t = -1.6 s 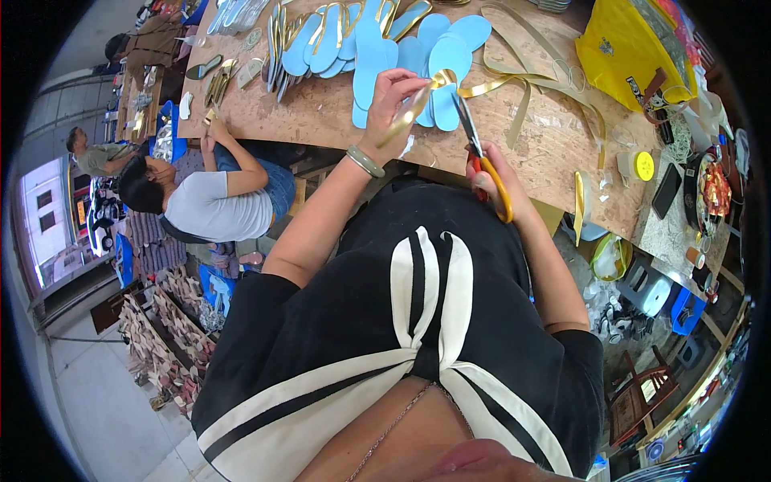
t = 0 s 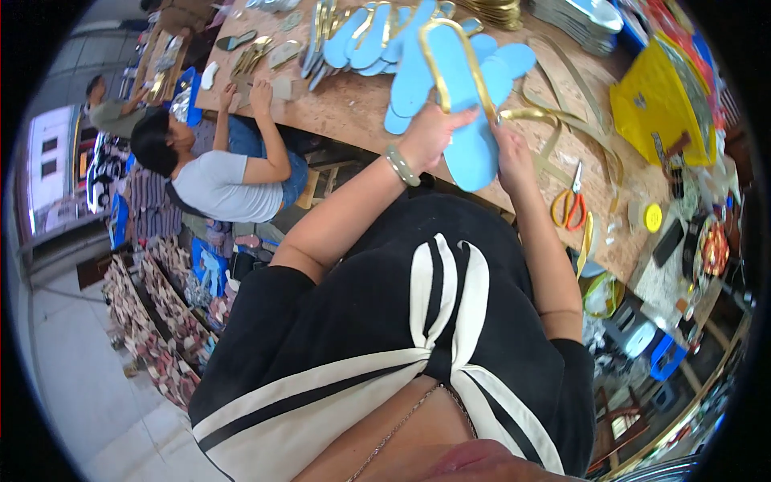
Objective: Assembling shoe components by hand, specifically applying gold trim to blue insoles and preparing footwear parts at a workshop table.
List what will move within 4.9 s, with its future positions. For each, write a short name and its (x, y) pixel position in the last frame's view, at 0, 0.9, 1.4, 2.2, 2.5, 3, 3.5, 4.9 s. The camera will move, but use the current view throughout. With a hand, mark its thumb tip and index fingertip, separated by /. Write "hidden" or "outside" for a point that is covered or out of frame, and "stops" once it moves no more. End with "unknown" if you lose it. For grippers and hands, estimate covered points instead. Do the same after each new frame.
blue insole with gold trim: (460, 102) (386, 24) (382, 31) hidden hidden hidden hidden hidden
light blue insole: (412, 75) (412, 75) (412, 75) (434, 72) (474, 87) (455, 92) (443, 106) (440, 78)
gold trim strip: (542, 116) (542, 116) (542, 116) (528, 134) (518, 135) (529, 127) (514, 139) (492, 132)
left hand: (470, 106)/(481, 103) (389, 50)/(377, 37) (430, 42)/(420, 22) (389, 119)/(401, 101) (442, 171)/(446, 117) (423, 113)/(435, 82) (429, 110)/(445, 79) (453, 89)/(463, 61)
right hand: (494, 122)/(478, 128) (524, 164)/(528, 159) (563, 186)/(568, 184) (531, 148)/(532, 139) (514, 121)/(507, 116) (543, 108)/(527, 93) (515, 101)/(510, 90) (492, 84)/(479, 62)

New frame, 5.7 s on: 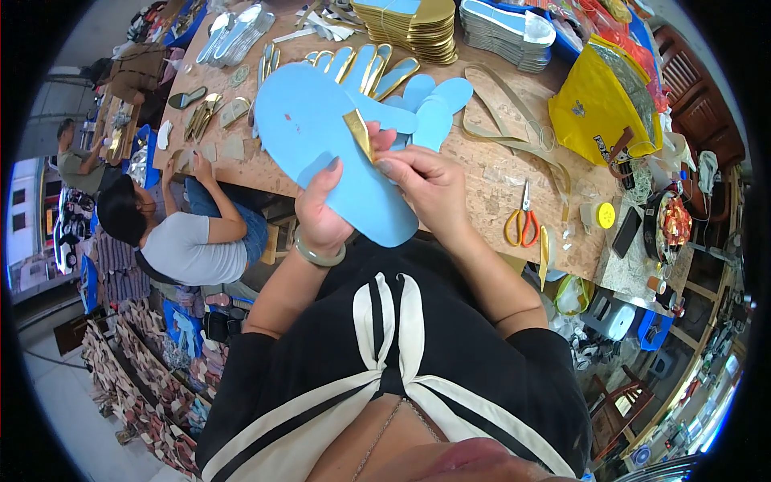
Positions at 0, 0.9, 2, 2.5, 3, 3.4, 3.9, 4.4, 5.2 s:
light blue insole: (333, 151) (352, 124) (300, 66) (329, 64) (297, 59) (302, 60) (303, 113) (406, 123) (465, 167)
gold trim strip: (364, 139) (389, 134) (357, 69) (373, 65) (353, 65) (342, 76) (398, 130) (466, 101) (511, 109)
left hand: (335, 164)/(361, 120) (339, 130)/(355, 107) (287, 103)/(298, 70) (318, 92)/(334, 78) (278, 80)/(283, 66) (290, 84)/(295, 66) (374, 131)/(377, 83) (421, 134)/(417, 129) (492, 124)/(501, 124)
right hand: (384, 166)/(379, 160) (378, 147)/(384, 151) (385, 104)/(378, 89) (375, 107)/(375, 100) (372, 112)/(372, 105) (345, 122)/(346, 120) (395, 128)/(395, 122) (482, 79)/(474, 54) (530, 118)/(525, 99)

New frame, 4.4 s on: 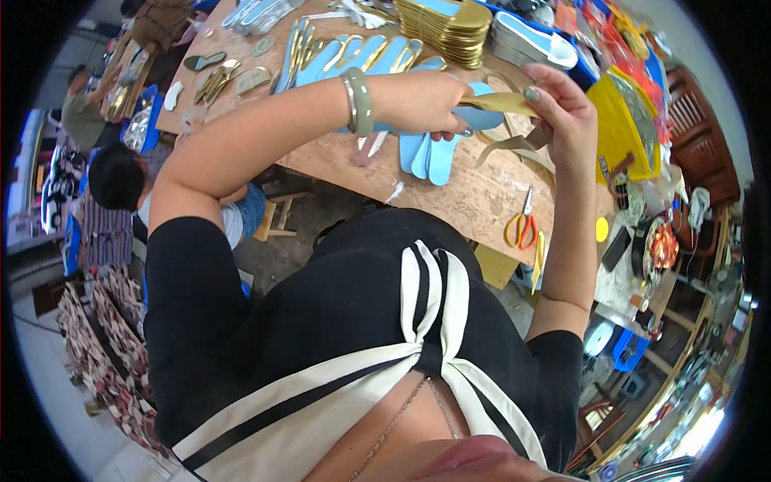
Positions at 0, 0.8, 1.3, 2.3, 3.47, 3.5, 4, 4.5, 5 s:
orange-handled scissors: (523, 224) (523, 224) (523, 224) (523, 224) (523, 224) (523, 224) (523, 224) (520, 221) (503, 223)
light blue insole: (452, 114) (530, 173) (525, 177) (475, 150) (441, 135) (442, 137) (441, 135) (449, 144) (459, 162)
gold trim strip: (512, 106) (547, 117) (518, 112) (489, 135) (472, 152) (474, 155) (485, 152) stops
left hand: (465, 127)/(459, 122) (538, 128)/(540, 130) (526, 120)/(535, 114) (497, 138)/(499, 121) (456, 152)/(471, 134) (455, 148)/(468, 132) (445, 143)/(454, 133) (456, 143)/(467, 141) (465, 165)/(468, 147)
right hand: (530, 90)/(526, 69) (564, 130)/(563, 115) (522, 150)/(521, 139) (507, 155)/(500, 144) (485, 153)/(472, 142) (487, 153)/(474, 140) (534, 182)/(535, 176) (512, 232)/(531, 219) (495, 237)/(488, 207)

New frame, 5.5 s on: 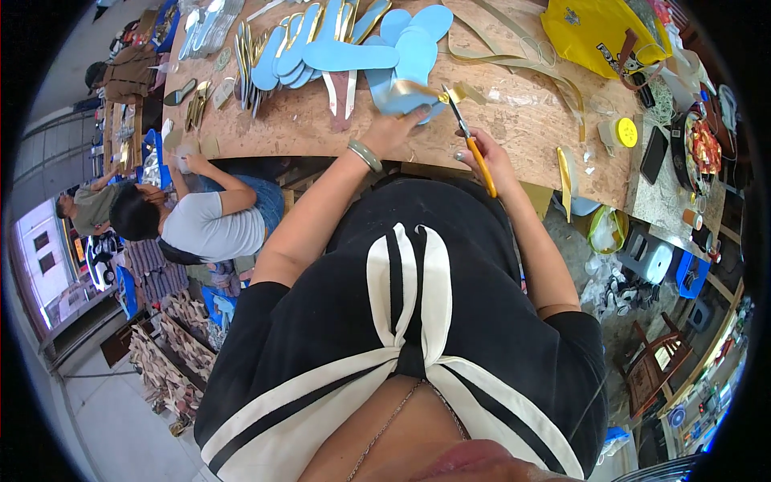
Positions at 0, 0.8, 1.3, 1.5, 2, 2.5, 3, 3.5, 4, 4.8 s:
orange-handled scissors: (471, 142) (537, 129) stops
light blue insole: (407, 101) (401, 88) (384, 103) (380, 100) (327, 82) (307, 49) stops
gold trim strip: (455, 92) (437, 86) (437, 86) (437, 86) (437, 86) (437, 86) (431, 75) (261, 75) (226, 52) outside
left hand: (426, 114)/(430, 95) (415, 100)/(422, 92) (355, 54)/(367, 59) (346, 53)/(364, 52) (263, 45)/(281, 52) (323, 35)/(317, 29) (389, 116)/(400, 120) (247, 58)/(257, 41) (229, 59)/(240, 52) outside
right hand: (454, 155)/(463, 133) (440, 103)/(432, 109) (390, 61)/(384, 67) (352, 48)/(346, 45) (345, 127)/(346, 117) (448, 103)/(455, 96) (447, 90)/(448, 88) (406, 80)/(398, 72) (368, 32)/(369, 27) (437, 103)/(437, 97)

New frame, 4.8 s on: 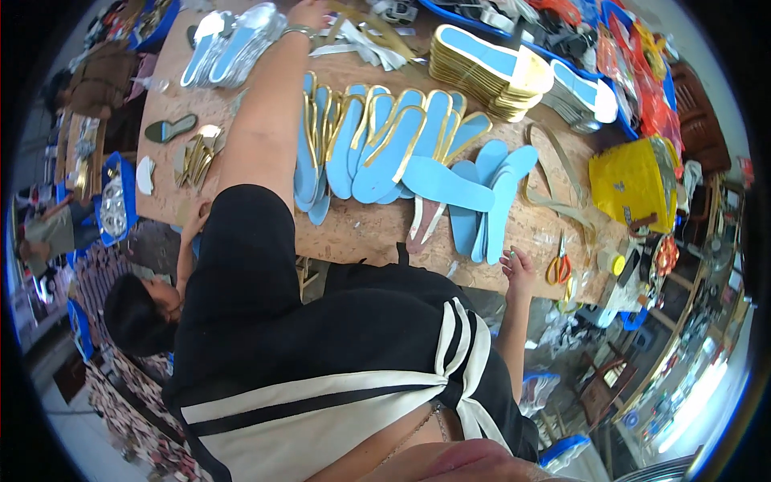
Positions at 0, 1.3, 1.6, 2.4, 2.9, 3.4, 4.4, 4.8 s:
light blue insole: (448, 184) (506, 210) (495, 216) (531, 259) (531, 259) hidden hidden hidden
pink insole with white trim: (425, 221) (436, 234) (440, 256) hidden hidden hidden hidden hidden
gold trim strip: (548, 199) (548, 199) (548, 199) (507, 230) (505, 261) (516, 266) (361, 352) (302, 364)
left hand: (320, 3)/(322, 1) (434, 237)/(437, 230) (445, 265)/(440, 240) (552, 286)/(557, 266) (553, 310)/(554, 306) (534, 329)/(528, 334) (334, 411)/(330, 401) (301, 422)/(284, 412)
right hand: (512, 256)/(511, 247) (488, 232)/(500, 216) (490, 234)/(492, 220) (527, 293)/(526, 293) (568, 295)/(563, 285) (531, 330)/(537, 324) (398, 356)/(386, 344) (315, 414)/(309, 410)

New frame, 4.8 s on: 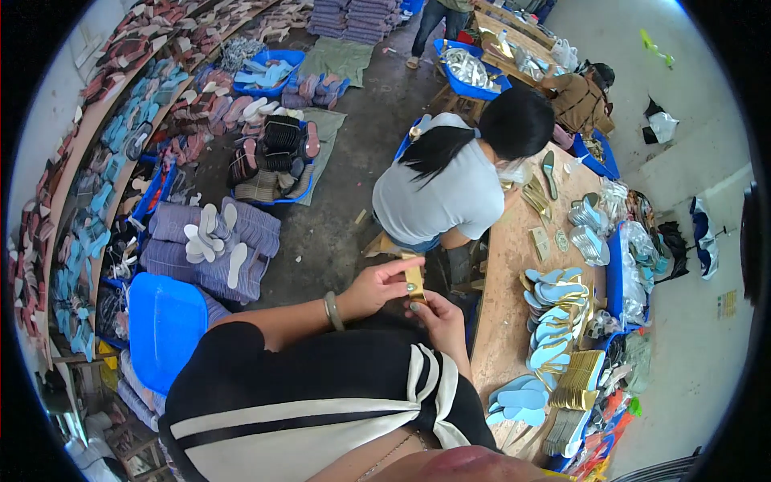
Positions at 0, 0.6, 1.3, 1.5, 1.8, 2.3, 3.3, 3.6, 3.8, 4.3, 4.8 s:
gold trim strip: (413, 277) (372, 258) (360, 172) (330, 130) (320, 91) (342, 60) (396, 56) (371, 53) (365, 41) (415, 38) (456, 33)
clear backing film strip: hidden hidden hidden hidden hidden hidden (462, 51) (492, 96) (523, 76) (477, 55) (534, 84)
left hand: (411, 287)/(424, 265) (374, 251)/(384, 238) (362, 148)/(368, 142) (335, 108)/(342, 108) (322, 70)/(331, 75) (346, 46)/(352, 53) (371, 30)/(373, 32) (344, 23)/(345, 24) (351, 22)/(352, 23) (418, 34)/(417, 38) (461, 27)/(463, 30)
right hand: (416, 305)/(411, 294) (379, 254)/(378, 256) (369, 152)/(366, 155) (339, 107)/(336, 111) (328, 75)/(325, 78) (350, 48)/(348, 50) (496, 62)/(493, 62) (546, 98)/(546, 97) (531, 75)/(533, 77) (486, 59)/(483, 61) (522, 82)/(527, 85)

